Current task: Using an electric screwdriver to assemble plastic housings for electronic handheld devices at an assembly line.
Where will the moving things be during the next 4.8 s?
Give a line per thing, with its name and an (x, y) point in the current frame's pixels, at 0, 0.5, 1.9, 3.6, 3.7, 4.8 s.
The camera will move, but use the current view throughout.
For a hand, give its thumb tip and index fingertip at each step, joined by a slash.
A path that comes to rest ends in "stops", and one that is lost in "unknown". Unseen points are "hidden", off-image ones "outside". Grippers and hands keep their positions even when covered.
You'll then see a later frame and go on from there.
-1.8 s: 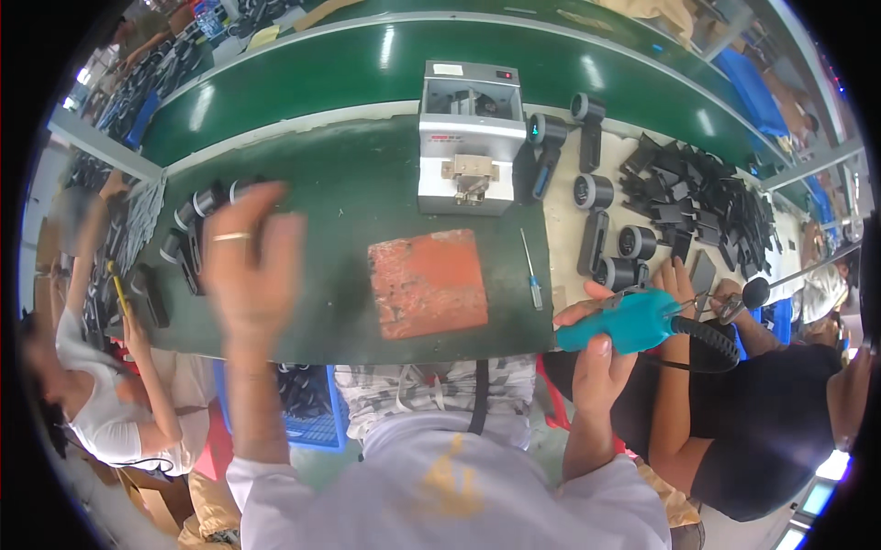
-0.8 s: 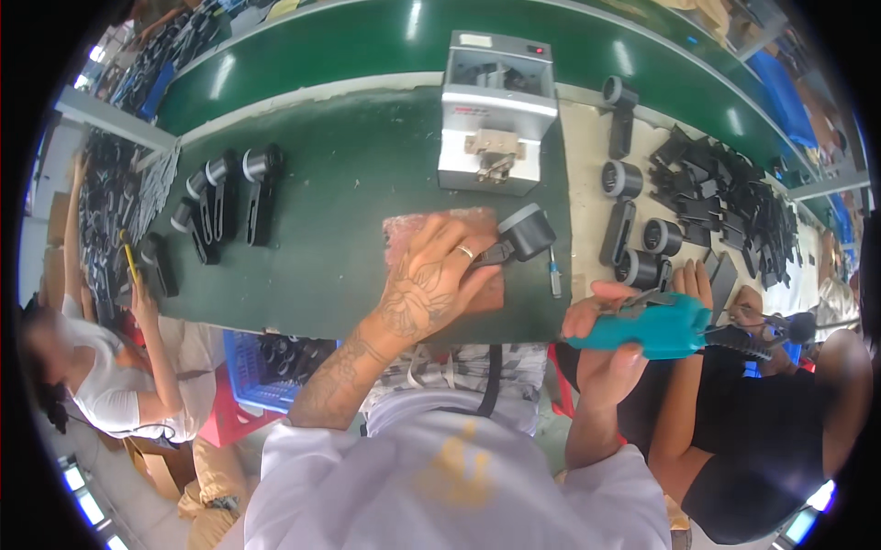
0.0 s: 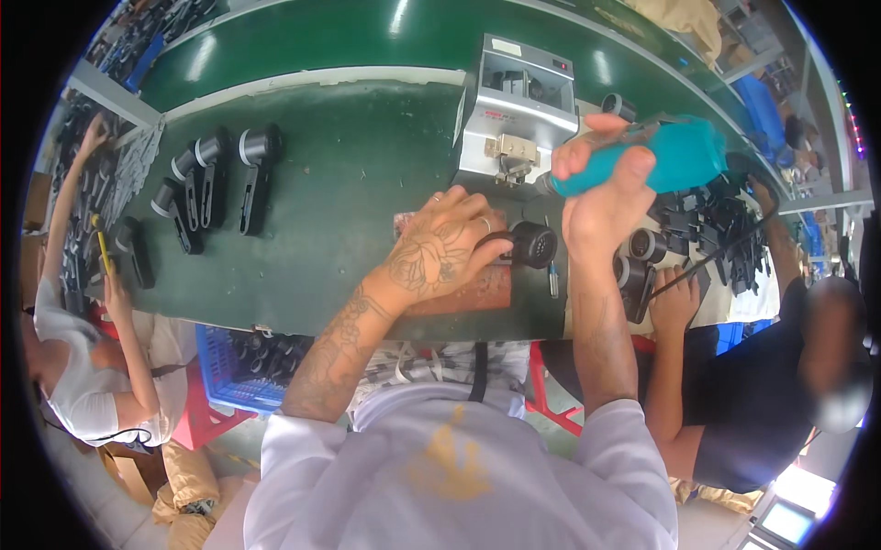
teal electric screwdriver: (650, 157) (592, 117) (598, 179) (607, 214) (605, 212) (641, 347)
black handheld fan housing: (520, 245) (515, 239) (509, 243) (506, 240) (503, 240) (221, 181)
left hand: (497, 244)/(498, 225) (504, 251)/(505, 226) (502, 247)/(497, 226) (498, 244)/(496, 225) (495, 241)/(492, 222) (294, 179)/(268, 154)
right hand: (654, 157)/(587, 123) (566, 112)/(538, 109) (572, 182)/(542, 177) (579, 224)/(546, 212) (575, 225)/(543, 211) (638, 373)/(594, 322)

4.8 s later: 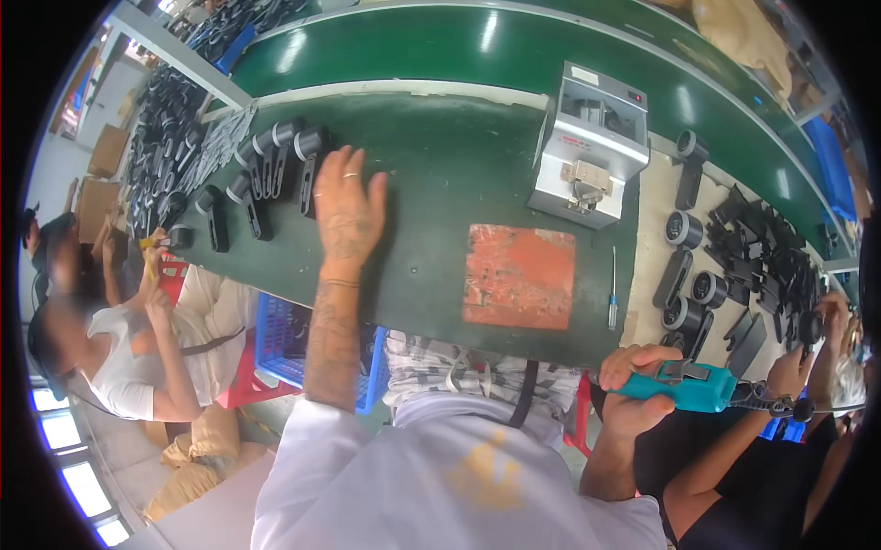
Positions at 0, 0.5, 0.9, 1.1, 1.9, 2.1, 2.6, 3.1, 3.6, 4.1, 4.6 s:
teal electric screwdriver: (681, 386) (683, 403) (690, 410) (681, 404) (718, 294) (697, 186) (657, 152) (664, 204) (655, 196) (662, 153) (675, 235)
black handheld fan housing: (679, 254) (679, 254) (679, 254) (680, 239) (583, 266) (580, 267) (576, 262) stops
left hand: (379, 178)/(356, 152) (446, 156)/(443, 132) (620, 196)/(609, 188) (697, 282)/(677, 253) (568, 279)/(570, 252) (569, 280)/(571, 250) (563, 278)/(568, 240) (565, 279)/(570, 242) (563, 278)/(567, 241) (533, 275)/(570, 236) (553, 264)/(566, 240)
right hand: (673, 412)/(641, 356) (660, 431)/(634, 363) (669, 437)/(646, 367) (660, 432)/(641, 362) (720, 315)/(668, 236) (673, 175)/(645, 149) (630, 148)/(611, 144) (632, 202)/(613, 189) (635, 197)/(608, 189) (635, 150)/(616, 143) (649, 234)/(619, 207)

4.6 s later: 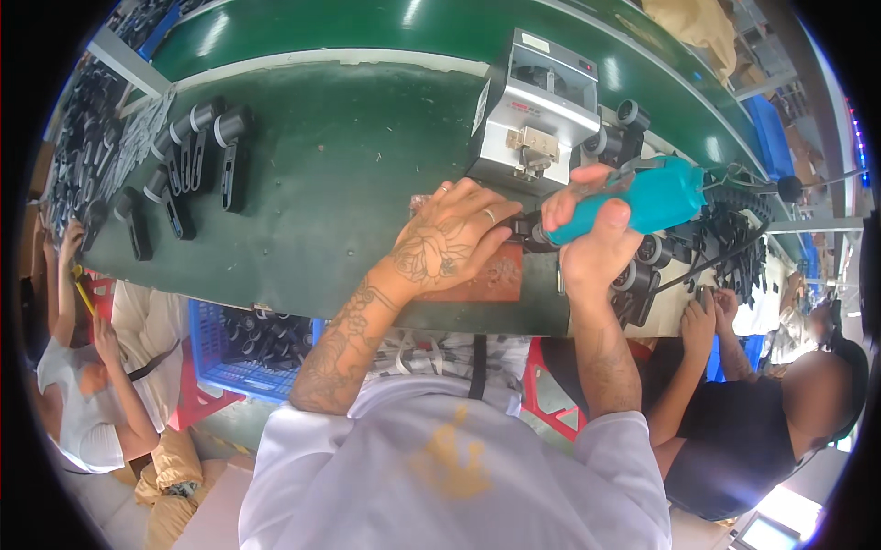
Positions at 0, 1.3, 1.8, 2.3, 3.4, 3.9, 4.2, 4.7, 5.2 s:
teal electric screwdriver: (639, 202) (657, 352) (647, 361) (676, 315) (642, 162) (623, 175) (621, 173) (624, 124) (645, 194)
black handheld fan housing: (524, 230) (247, 156) stops
black handheld fan housing: (602, 146) (602, 146) (605, 157) (553, 245) (531, 235) stops
left hand: (503, 234)/(514, 209) (352, 163)/(335, 133) (621, 183)/(611, 178) (518, 262)/(526, 237) (515, 250)/(519, 210) (517, 248)/(514, 213) (518, 248)/(511, 216) (504, 232)/(517, 211) (503, 234)/(515, 213)
right hand: (616, 202)/(577, 175) (646, 376)/(612, 317) (633, 385)/(604, 324) (672, 339)/(624, 274) (621, 157)/(585, 142) (599, 174)/(567, 169) (591, 171)/(564, 170) (595, 113)/(572, 107) (624, 185)/(587, 165)

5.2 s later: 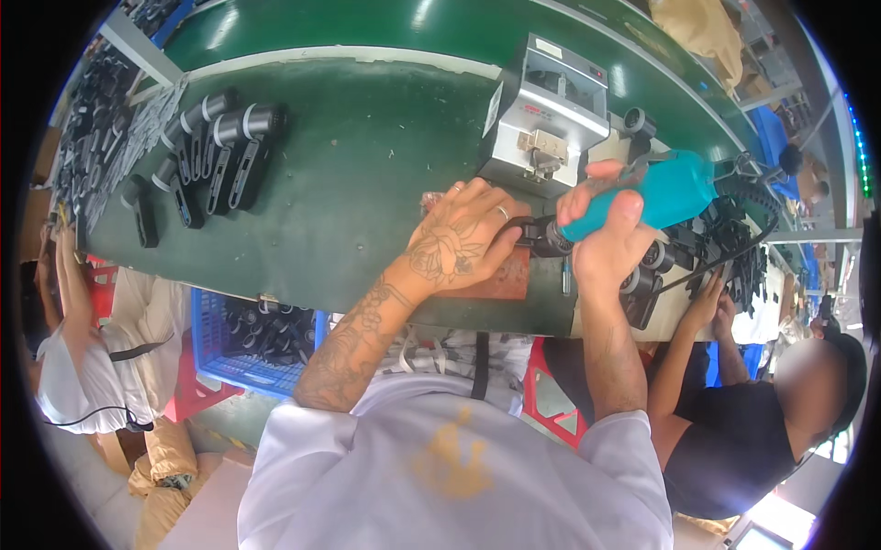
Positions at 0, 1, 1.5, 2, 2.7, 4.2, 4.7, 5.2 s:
teal electric screwdriver: (650, 195) (635, 232) (659, 371) (653, 405) (684, 295) (629, 178) (645, 149) (644, 159)
black handheld fan housing: (535, 234) (535, 253) (287, 144) (276, 155) stops
black handheld fan housing: (636, 286) (636, 286) (636, 286) (624, 284) (559, 246) (533, 238) stops
left hand: (510, 234)/(522, 214) (512, 260)/(523, 238) (294, 166)/(286, 141) (633, 328)/(630, 291) (539, 251)/(536, 235) (526, 249)/(524, 217) (521, 243)/(524, 214) (517, 240)/(524, 217)
right hand: (630, 186)/(594, 167) (616, 236)/(584, 211) (651, 397)/(613, 340) (635, 430)/(606, 373) (686, 313)/(638, 257) (609, 176)/(577, 174) (616, 131)/(592, 131) (618, 145)/(589, 135)

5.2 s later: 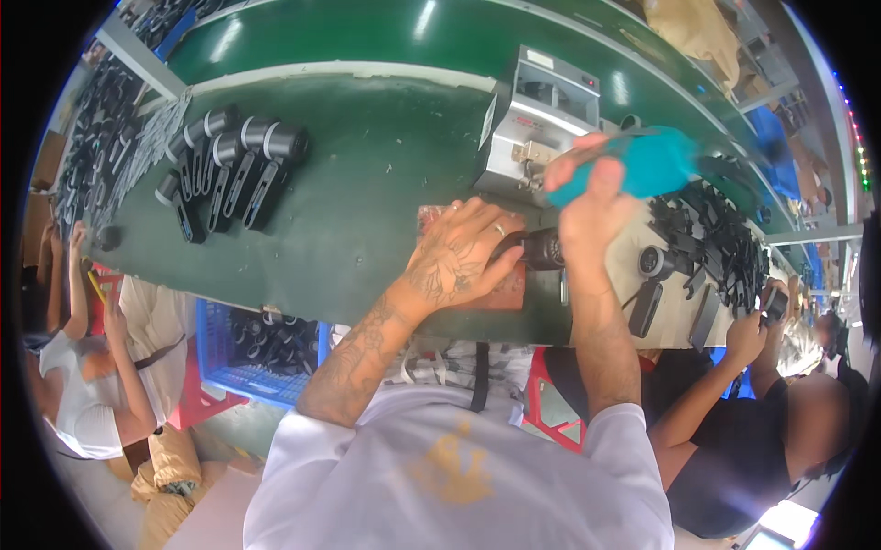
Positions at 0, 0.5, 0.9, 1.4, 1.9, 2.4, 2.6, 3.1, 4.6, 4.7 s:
teal electric screwdriver: (633, 165) (614, 135) (631, 210) (623, 221) (669, 331) (650, 330) (657, 332) (659, 340) (611, 140) (621, 150)
black handheld fan housing: (531, 249) (528, 249) (525, 248) (525, 246) (492, 249) (285, 180) stops
black handheld fan housing: (632, 125) (632, 125) (632, 125) (632, 125) (632, 125) (632, 125) (640, 134) (663, 170) (529, 245) (531, 247)
left hand: (512, 251)/(518, 227) (513, 250)/(519, 224) (505, 247)/(518, 225) (511, 250)/(515, 225) (463, 282)/(470, 258) (574, 219)/(573, 192) (662, 173)/(638, 134) (652, 190)/(648, 166) (519, 248)/(520, 231) (519, 248)/(520, 231)
right hand: (606, 152)/(578, 143) (588, 126)/(563, 126) (609, 207)/(575, 191) (597, 221)/(569, 214) (679, 351)/(628, 295) (636, 353)/(608, 302) (639, 347)/(619, 301) (643, 352)/(628, 310) (599, 131)/(565, 132) (607, 140)/(570, 139)

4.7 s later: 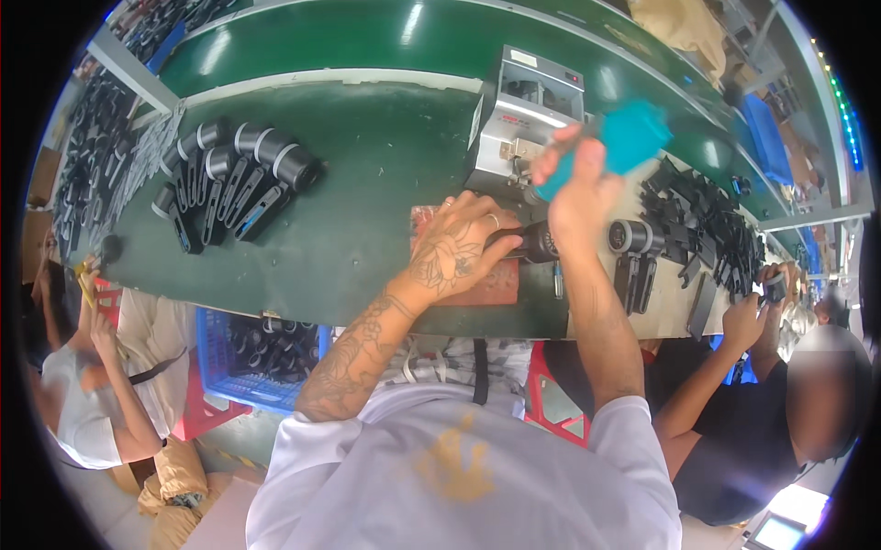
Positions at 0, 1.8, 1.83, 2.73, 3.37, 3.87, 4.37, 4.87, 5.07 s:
teal electric screwdriver: (613, 144) (645, 171) (650, 181) (621, 213) (658, 351) (644, 342) (648, 369) (645, 362) (637, 323)
black handheld fan housing: (527, 242) (533, 242) (534, 243) (534, 244) (454, 182) (240, 186) (245, 198) stops
black handheld fan housing: (625, 256) (625, 256) (625, 256) (625, 256) (625, 256) (625, 256) (630, 255) (616, 255) (565, 249)
left hand: (515, 244)/(516, 227) (512, 238)/(510, 223) (514, 237)/(512, 223) (514, 241)/(513, 227) (432, 202)/(442, 226) (250, 200)/(229, 198) (634, 281)/(617, 264) (601, 270)/(602, 245) (542, 264)/(544, 242)
right hand: (599, 136)/(563, 135) (625, 156)/(582, 151) (637, 172)/(590, 160) (593, 216)/(565, 210) (658, 382)/(610, 325) (632, 369)/(589, 317) (633, 399)/(596, 339) (633, 387)/(597, 331) (631, 342)/(593, 298)

